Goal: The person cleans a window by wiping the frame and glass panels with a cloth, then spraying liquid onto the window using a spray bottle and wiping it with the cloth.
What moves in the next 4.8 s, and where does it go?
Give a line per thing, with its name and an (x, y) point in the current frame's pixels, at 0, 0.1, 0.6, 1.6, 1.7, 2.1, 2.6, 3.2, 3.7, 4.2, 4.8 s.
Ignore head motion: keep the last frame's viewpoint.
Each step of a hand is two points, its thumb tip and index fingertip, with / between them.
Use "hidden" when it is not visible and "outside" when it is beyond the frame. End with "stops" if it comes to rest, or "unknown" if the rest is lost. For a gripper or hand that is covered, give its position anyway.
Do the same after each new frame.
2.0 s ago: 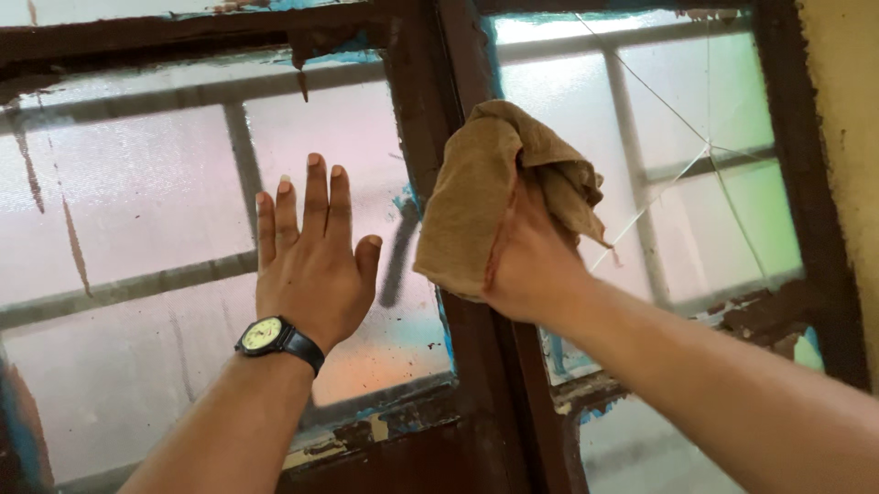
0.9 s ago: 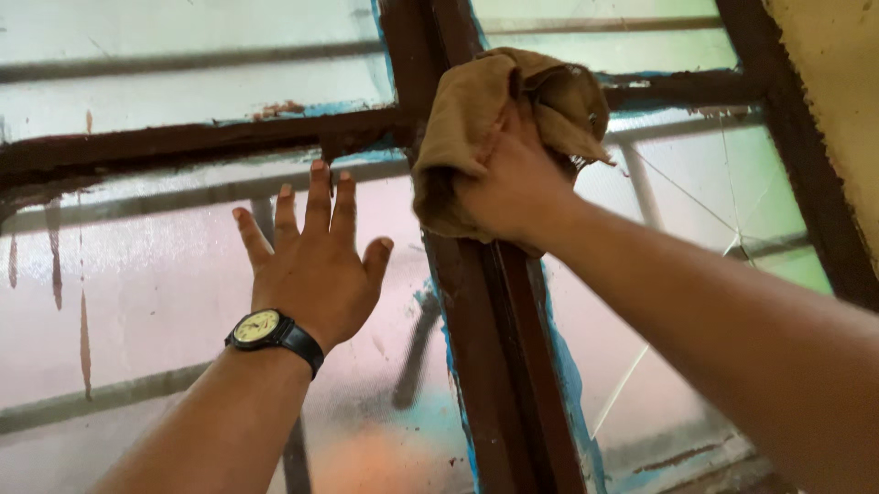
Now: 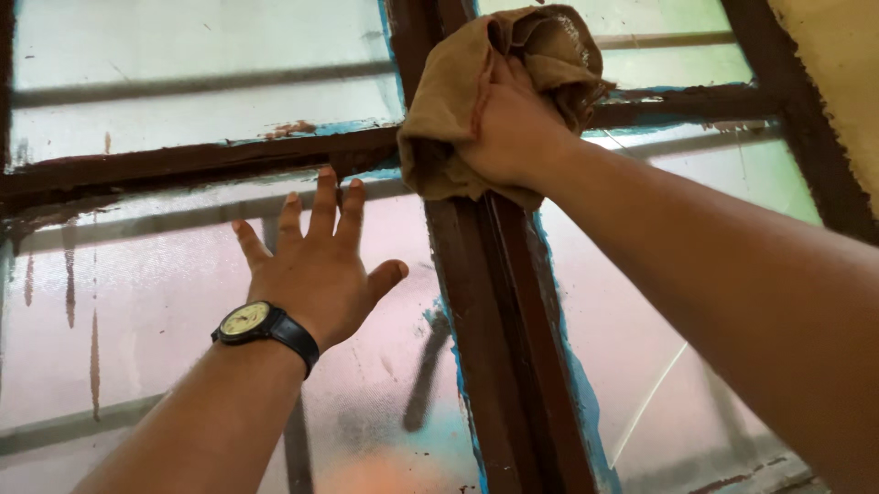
tan cloth with red edge: (494, 96) (482, 103) (481, 109) (479, 71) (469, 69) (466, 64) (471, 52) (453, 73) (503, 161) (500, 306) outside
left hand: (400, 263)/(355, 181) (400, 260)/(349, 176) (404, 264)/(338, 165) (403, 265)/(338, 163) (405, 271)/(328, 164) (400, 272)/(306, 145) (393, 257)/(304, 133) (385, 255)/(299, 130) (385, 274)/(314, 182) (352, 437)/(284, 332) outside
right hand: (448, 135)/(439, 86) (451, 145)/(460, 75) (459, 133)/(458, 114) (429, 106)/(428, 50) (435, 95)/(440, 32) (430, 89)/(438, 33) (426, 73)/(436, 21) (440, 95)/(421, 80) (474, 161)/(469, 139) (447, 336)/(459, 262) outside

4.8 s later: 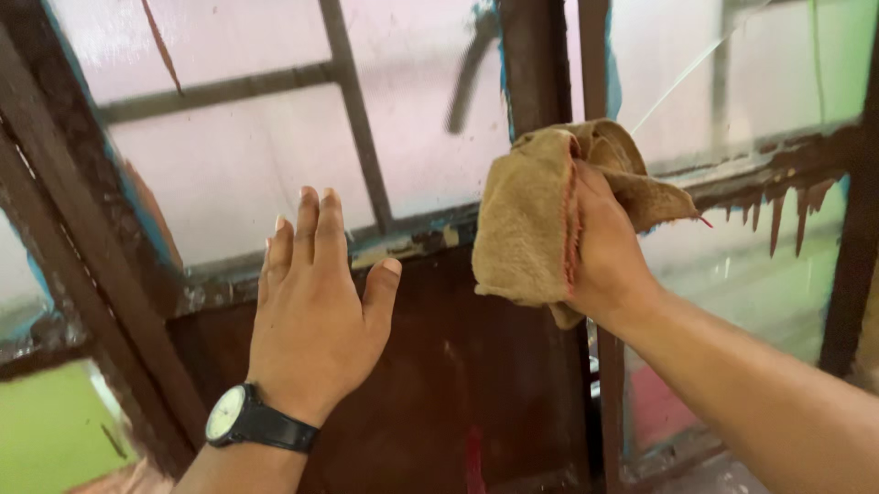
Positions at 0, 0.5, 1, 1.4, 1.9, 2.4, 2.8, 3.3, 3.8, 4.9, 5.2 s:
tan cloth with red edge: (554, 213) (574, 315) (591, 383) (596, 436) (611, 492) outside outside outside (618, 492) (662, 477) (688, 452)
left hand: (388, 266)/(324, 197) (408, 371)/(342, 315) (440, 451)/(366, 412) outside/(380, 471) outside/(410, 488) outside/(430, 486) outside/(441, 480) outside/(466, 479) outside/(481, 459) (514, 475)/(488, 424) (561, 467)/(534, 415)
right hand: (561, 177)/(535, 165) (569, 304)/(547, 281) (570, 404)/(560, 352) (577, 461)/(568, 402) (603, 457)/(583, 443) outside/(607, 467) outside/(603, 465) outside/(598, 458) (631, 451)/(607, 442) (673, 423)/(645, 430) (697, 397)/(670, 404)

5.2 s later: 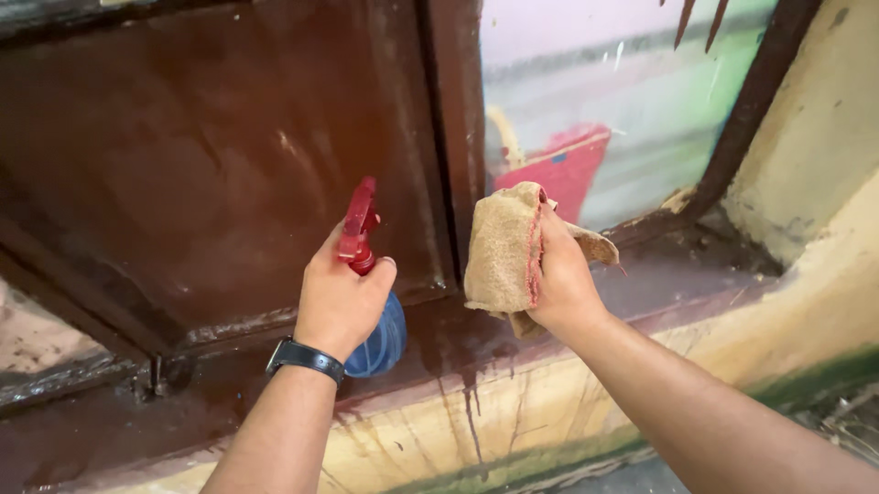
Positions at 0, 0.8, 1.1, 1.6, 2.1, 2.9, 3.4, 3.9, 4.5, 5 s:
tan cloth with red edge: (519, 250) (650, 206) (667, 207) (709, 225) (741, 212) (781, 199) (863, 194) outside outside (853, 184)
blue spray bottle with red trigger: (367, 291) (501, 270) (494, 272) (485, 285) (530, 287) (588, 270) (679, 240) (731, 227) (770, 226) (658, 245)
left hand: (386, 259)/(370, 214) (512, 231)/(486, 192) (510, 232)/(485, 193) (497, 245)/(472, 207) (546, 244)/(514, 191) (602, 229)/(580, 206) (703, 206)/(681, 183) (760, 191)/(737, 165) (800, 193)/(779, 172) (673, 203)/(646, 182)
right hand: (540, 200)/(512, 206) (665, 164)/(627, 164) (669, 180)/(641, 169) (691, 212)/(691, 187) (734, 190)/(717, 174) (762, 195)/(758, 162) (843, 185)/(841, 154) outside outside outside/(847, 134)

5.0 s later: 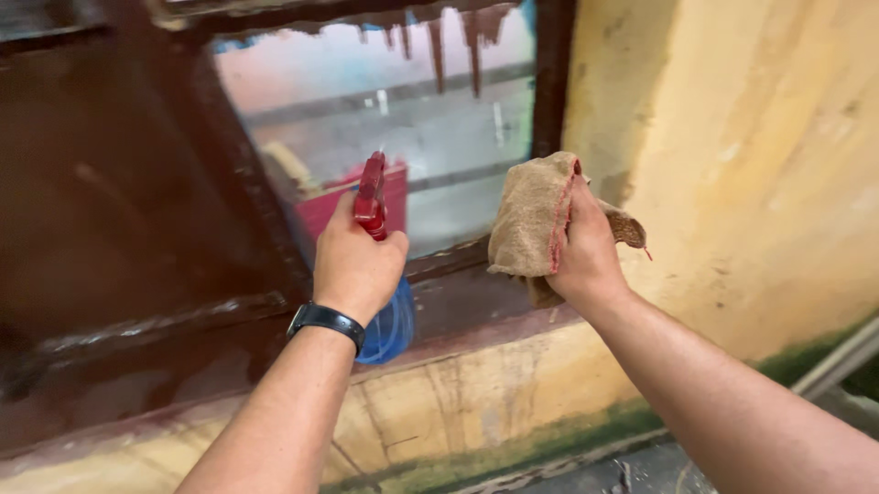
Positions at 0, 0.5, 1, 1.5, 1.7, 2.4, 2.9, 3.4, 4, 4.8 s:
tan cloth with red edge: (547, 220) (418, 248) (496, 226) (609, 162) (626, 136) (505, 75) (351, 153) (431, 237) (597, 273) (587, 319)
blue spray bottle with red trigger: (376, 270) (239, 337) (305, 299) (414, 222) (413, 206) (300, 189) (170, 291) (277, 357) (428, 349) (440, 406)
left hand: (393, 234)/(375, 214) (244, 292)/(220, 273) (314, 258)/(293, 235) (428, 180)/(409, 161) (434, 164)/(414, 146) (316, 130)/(289, 118) (167, 234)/(138, 218) (283, 313)/(261, 298) (447, 314)/(428, 298) (461, 372)/(442, 356)
right hand: (565, 180)/(542, 176) (399, 254)/(401, 211) (478, 217)/(479, 191) (598, 148)/(602, 115) (635, 98)/(618, 86) (526, 28)/(491, 33) (327, 136)/(323, 105) (411, 240)/(415, 201) (574, 266)/(582, 238) (565, 311)/(576, 283)

